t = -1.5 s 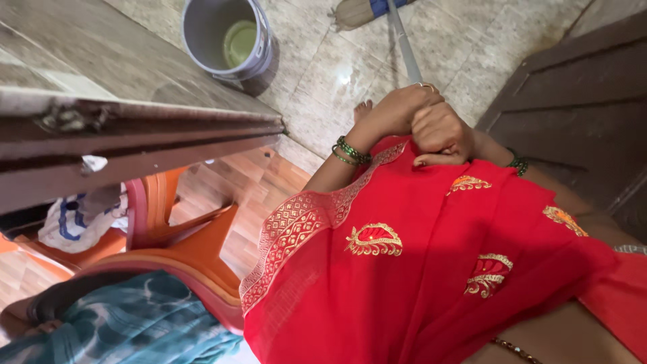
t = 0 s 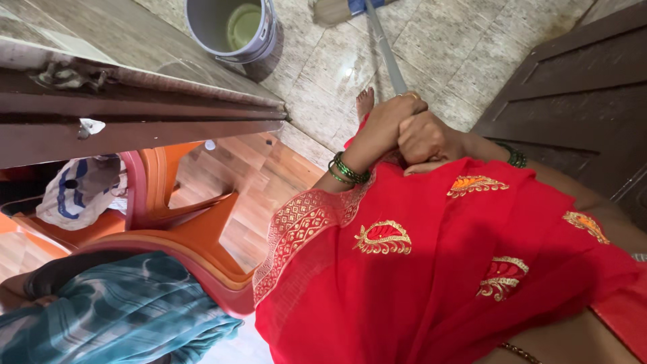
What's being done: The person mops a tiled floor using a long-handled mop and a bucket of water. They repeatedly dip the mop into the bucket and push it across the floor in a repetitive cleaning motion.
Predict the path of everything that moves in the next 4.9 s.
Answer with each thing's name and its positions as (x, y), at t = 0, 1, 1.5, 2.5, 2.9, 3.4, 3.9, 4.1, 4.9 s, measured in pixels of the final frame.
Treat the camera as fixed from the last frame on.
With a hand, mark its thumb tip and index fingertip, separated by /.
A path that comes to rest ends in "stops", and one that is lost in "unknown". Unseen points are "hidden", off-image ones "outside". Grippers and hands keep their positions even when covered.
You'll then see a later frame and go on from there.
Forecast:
long-handled mop with grey pole: (386, 53) outside outside outside outside outside outside outside outside
left hand: (421, 117)/(421, 112) outside (399, 46)/(402, 40) (387, 28)/(388, 7) (371, 6)/outside (422, 35)/(419, 20) (442, 35)/(440, 24) (440, 14)/outside outside
right hand: (404, 171)/(433, 155) (358, 27)/(379, 22) (383, 89)/(407, 76) (362, 47)/(386, 34) (348, 33)/(371, 23) (403, 61)/(433, 52) (434, 69)/(465, 61) (435, 27)/(462, 19) outside

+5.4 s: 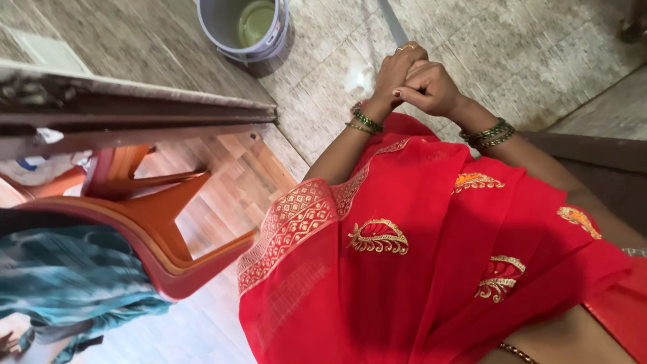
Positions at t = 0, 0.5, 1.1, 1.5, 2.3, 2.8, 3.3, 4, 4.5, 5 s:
long-handled mop with grey pole: (394, 24) (405, 48) outside outside outside outside outside outside outside outside
left hand: (424, 70)/(424, 60) (446, 101)/(442, 91) outside outside (502, 41)/(493, 25) outside outside outside outside outside
right hand: (398, 93)/(418, 98) (433, 135)/(453, 131) (386, 0)/outside (388, 25)/(407, 19) (511, 78)/(534, 53) (424, 13)/outside outside outside outside outside

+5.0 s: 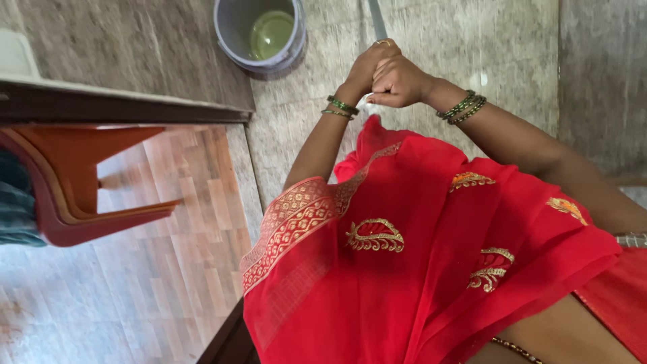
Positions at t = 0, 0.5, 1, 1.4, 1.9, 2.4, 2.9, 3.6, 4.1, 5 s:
long-handled mop with grey pole: (377, 20) (382, 6) (421, 74) (424, 87) outside outside (449, 17) (462, 67) outside (463, 47)
left hand: (395, 67)/(396, 59) (405, 67)/(405, 64) (454, 127)/(451, 120) (446, 127)/(444, 122) (406, 34)/(402, 32) (417, 5)/(417, 5) (484, 80)/(486, 65) (476, 139)/(489, 126) (444, 19)/(443, 20) (485, 119)/(489, 111)
right hand: (371, 101)/(396, 93) (383, 103)/(406, 100) (447, 182)/(471, 167) (439, 180)/(465, 166) (388, 69)/(414, 57) (397, 37)/(419, 38) (471, 86)/(494, 98) (463, 155)/(484, 162) (417, 42)/(439, 44) (461, 122)/(468, 134)

